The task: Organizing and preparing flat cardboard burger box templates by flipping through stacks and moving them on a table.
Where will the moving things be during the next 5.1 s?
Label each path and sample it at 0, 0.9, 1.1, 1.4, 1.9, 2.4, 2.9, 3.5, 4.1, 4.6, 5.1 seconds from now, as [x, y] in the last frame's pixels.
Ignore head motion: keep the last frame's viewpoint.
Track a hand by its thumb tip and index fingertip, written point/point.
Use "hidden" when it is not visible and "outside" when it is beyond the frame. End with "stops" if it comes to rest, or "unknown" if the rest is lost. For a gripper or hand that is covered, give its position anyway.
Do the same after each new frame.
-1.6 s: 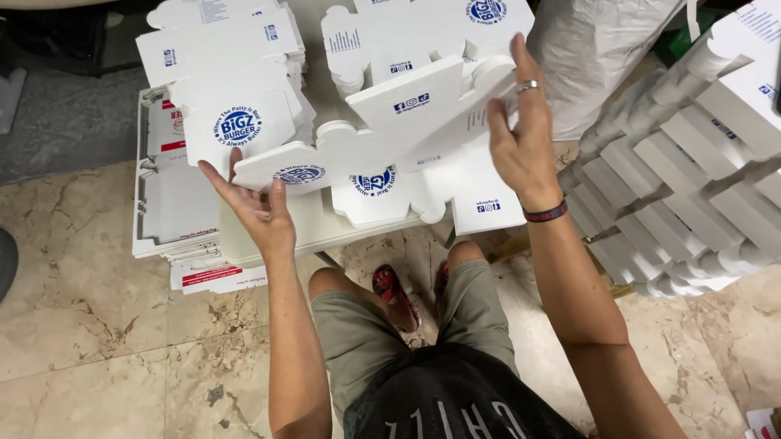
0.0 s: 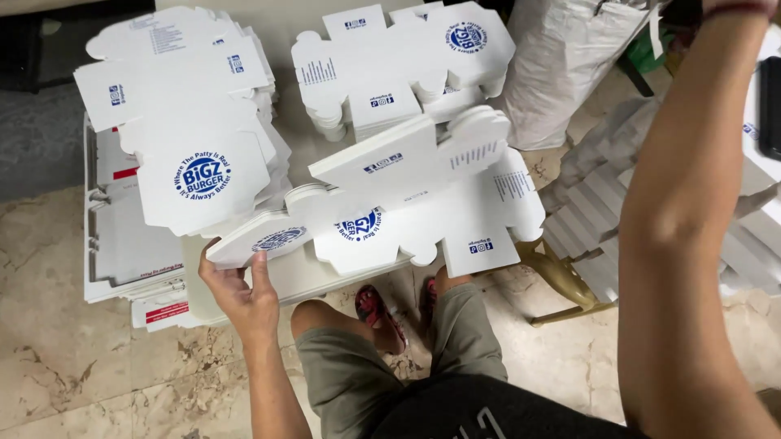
stack of white burger box templates: [372, 195] [349, 221] [378, 333] [387, 408] [341, 408] [370, 407] [378, 405] [374, 426] [383, 407] [397, 401] [394, 409]
left hand: [263, 254]/[213, 240] [248, 314]/[242, 292] [199, 431]/[205, 381] [238, 410]/[257, 355] [261, 414]/[263, 398] [318, 328]/[329, 334] [305, 335]/[325, 370] [273, 385]/[315, 404] [279, 365]/[313, 389] [279, 347]/[304, 384] [275, 356]/[305, 388]
right hand: outside/[718, 17] [432, 168]/[505, 216] [477, 201]/[494, 183] [453, 279]/[450, 246] [353, 338]/[378, 341] [348, 370]/[368, 340] [417, 370]/[410, 369] [405, 430]/[400, 425] [400, 384]/[382, 375] [419, 425]/[405, 400] [418, 430]/[399, 400]

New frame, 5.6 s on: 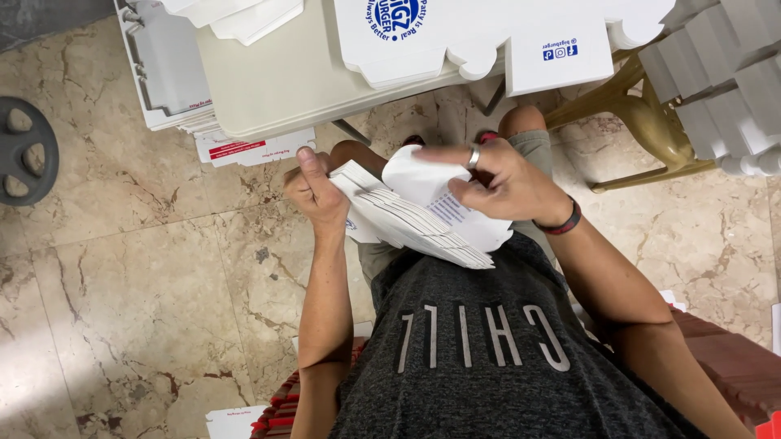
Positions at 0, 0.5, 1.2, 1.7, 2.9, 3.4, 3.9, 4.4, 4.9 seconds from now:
stack of white burger box templates: [415, 212] [417, 215] [415, 207] [420, 211] [423, 223] [427, 174] [530, 5] [532, 6] outside
small bunch of white burger box templates: hidden hidden hidden hidden hidden [311, 264] outside outside outside
left hand: [303, 153]/[331, 195] [305, 155]/[332, 196] [314, 136]/[339, 186] [304, 142]/[335, 189] [349, 226]/[401, 168] [243, 279]/[210, 258] outside outside [379, 15]/[334, 2]
right hand: [446, 185]/[414, 164] [432, 233]/[417, 201] [442, 204]/[419, 182] [438, 231]/[426, 192] [443, 204]/[441, 195] [480, 171]/[462, 116] outside outside outside

